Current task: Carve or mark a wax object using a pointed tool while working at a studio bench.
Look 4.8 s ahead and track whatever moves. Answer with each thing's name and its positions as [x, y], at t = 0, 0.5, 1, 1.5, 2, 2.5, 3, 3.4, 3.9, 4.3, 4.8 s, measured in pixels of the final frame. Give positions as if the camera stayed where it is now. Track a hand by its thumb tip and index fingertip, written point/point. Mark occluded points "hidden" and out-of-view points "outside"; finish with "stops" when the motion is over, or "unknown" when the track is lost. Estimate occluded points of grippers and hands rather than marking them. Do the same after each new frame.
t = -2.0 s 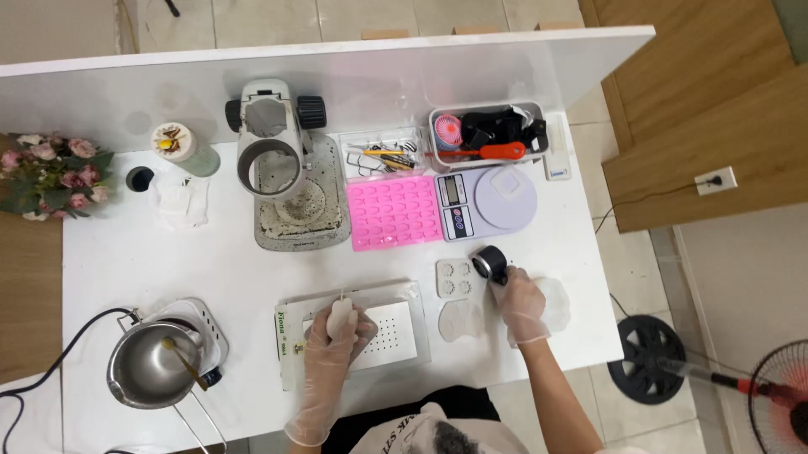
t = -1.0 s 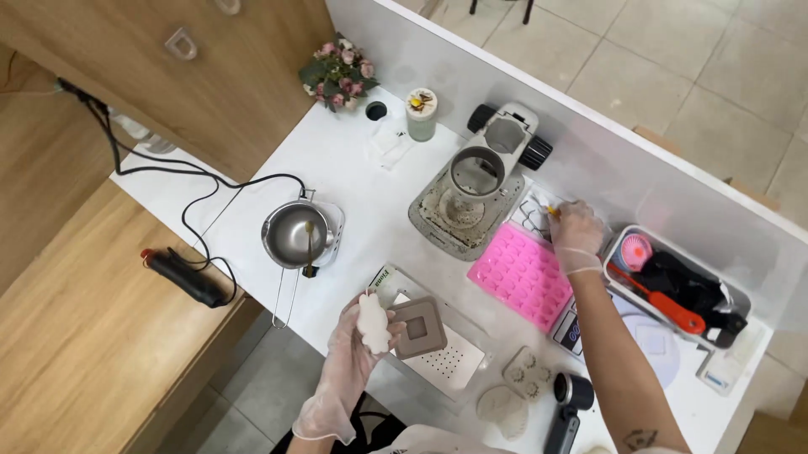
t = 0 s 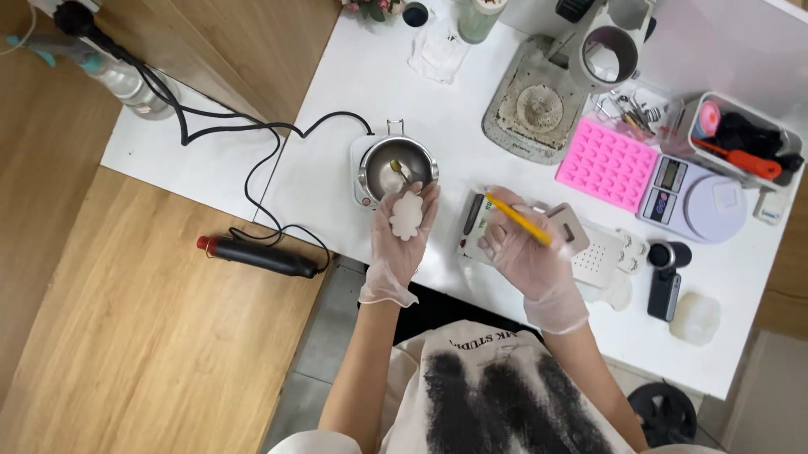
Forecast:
white scalloped wax piece: [407, 216] [370, 216] [355, 230] [353, 235] [350, 235] [351, 237] [351, 236] [350, 238] stops
yellow carving tool with white tips: [519, 219] [438, 254] [404, 276] [392, 287] [388, 285] [386, 279] [383, 282] [387, 275] [386, 284] [385, 273] [383, 256]
left hand: [394, 193]/[413, 184] [348, 201]/[372, 188] [329, 211]/[348, 206] [336, 214]/[347, 212] [332, 216]/[340, 210] [337, 218]/[344, 210] [336, 217]/[344, 206] [336, 220]/[345, 207] stops
right hand: [517, 200]/[494, 186] [439, 229]/[426, 234] [403, 256]/[408, 255] [386, 267]/[390, 268] [384, 264]/[393, 269] [384, 260]/[395, 264] [380, 265]/[392, 269] [382, 260]/[394, 264] [377, 264]/[389, 266] [378, 258]/[389, 261] [375, 244]/[387, 249]

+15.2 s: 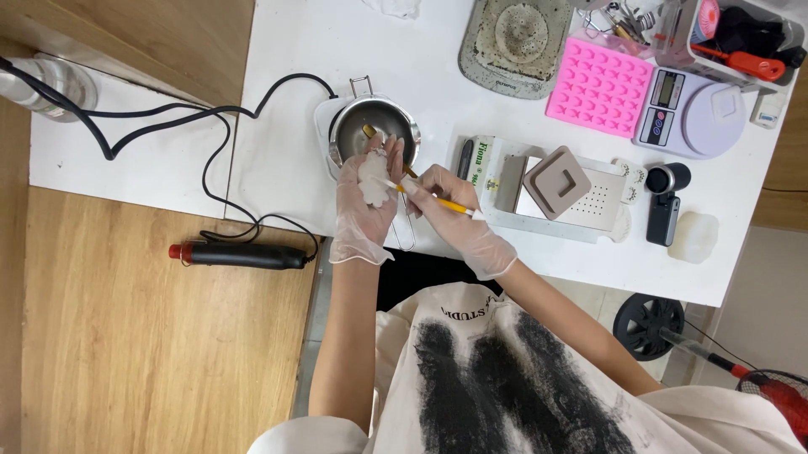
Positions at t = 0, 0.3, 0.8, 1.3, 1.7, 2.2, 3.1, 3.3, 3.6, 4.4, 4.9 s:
yellow carving tool with white tips: [431, 199] [430, 187] [426, 190] [422, 182] [426, 187] [427, 198] [429, 200] [431, 184] [435, 188] [438, 194] [440, 185]
right hand: [410, 184]/[425, 196] [412, 171]/[421, 187] [405, 178]/[419, 191] [403, 169]/[410, 182] [408, 177]/[416, 188] [405, 185]/[419, 195] [405, 188]/[416, 198] [410, 178]/[419, 187] [412, 179]/[421, 190] [411, 183]/[423, 192] [414, 174]/[426, 187]

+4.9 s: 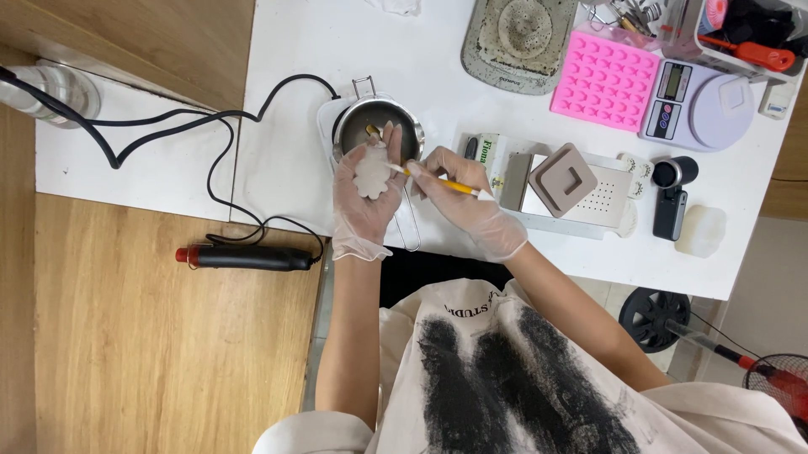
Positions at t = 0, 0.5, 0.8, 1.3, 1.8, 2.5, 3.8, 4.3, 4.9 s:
yellow carving tool with white tips: [439, 182] [430, 196] [430, 193] [431, 190] [427, 176] [425, 176] [424, 203] [422, 177] [423, 197]
right hand: [412, 171]/[425, 184] [406, 184]/[419, 191] [404, 182]/[420, 189] [406, 181]/[417, 187] [401, 170]/[419, 182] [398, 170]/[415, 179] [398, 189]/[411, 194] [399, 172]/[415, 182] [398, 178]/[414, 188]

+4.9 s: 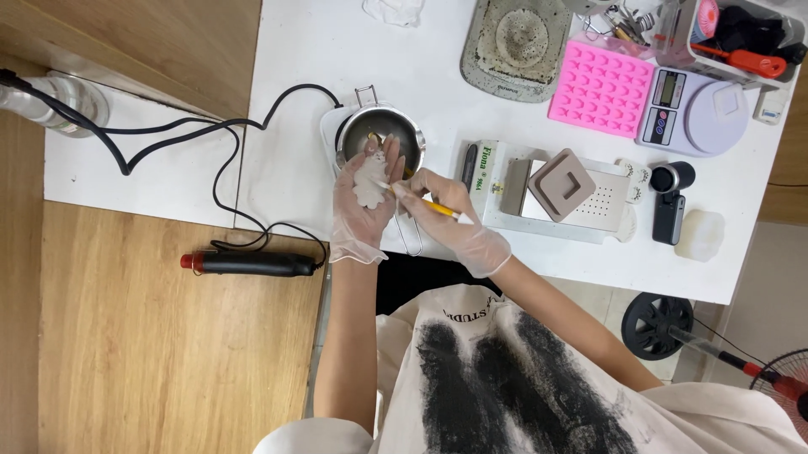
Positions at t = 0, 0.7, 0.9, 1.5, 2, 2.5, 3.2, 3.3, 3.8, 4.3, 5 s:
yellow carving tool with white tips: [423, 203] [432, 179] [433, 193] [432, 204] [427, 195] [434, 197] [433, 195] [430, 197] [434, 199] [423, 194] [431, 198]
right hand: [399, 184]/[414, 194] [407, 170]/[419, 181] [413, 184]/[429, 196] [407, 193]/[422, 202] [404, 188]/[420, 200] [410, 187]/[426, 197] [412, 188]/[426, 199] [408, 189]/[421, 199] [412, 191]/[426, 201] [398, 185]/[415, 196] [408, 191]/[422, 202]

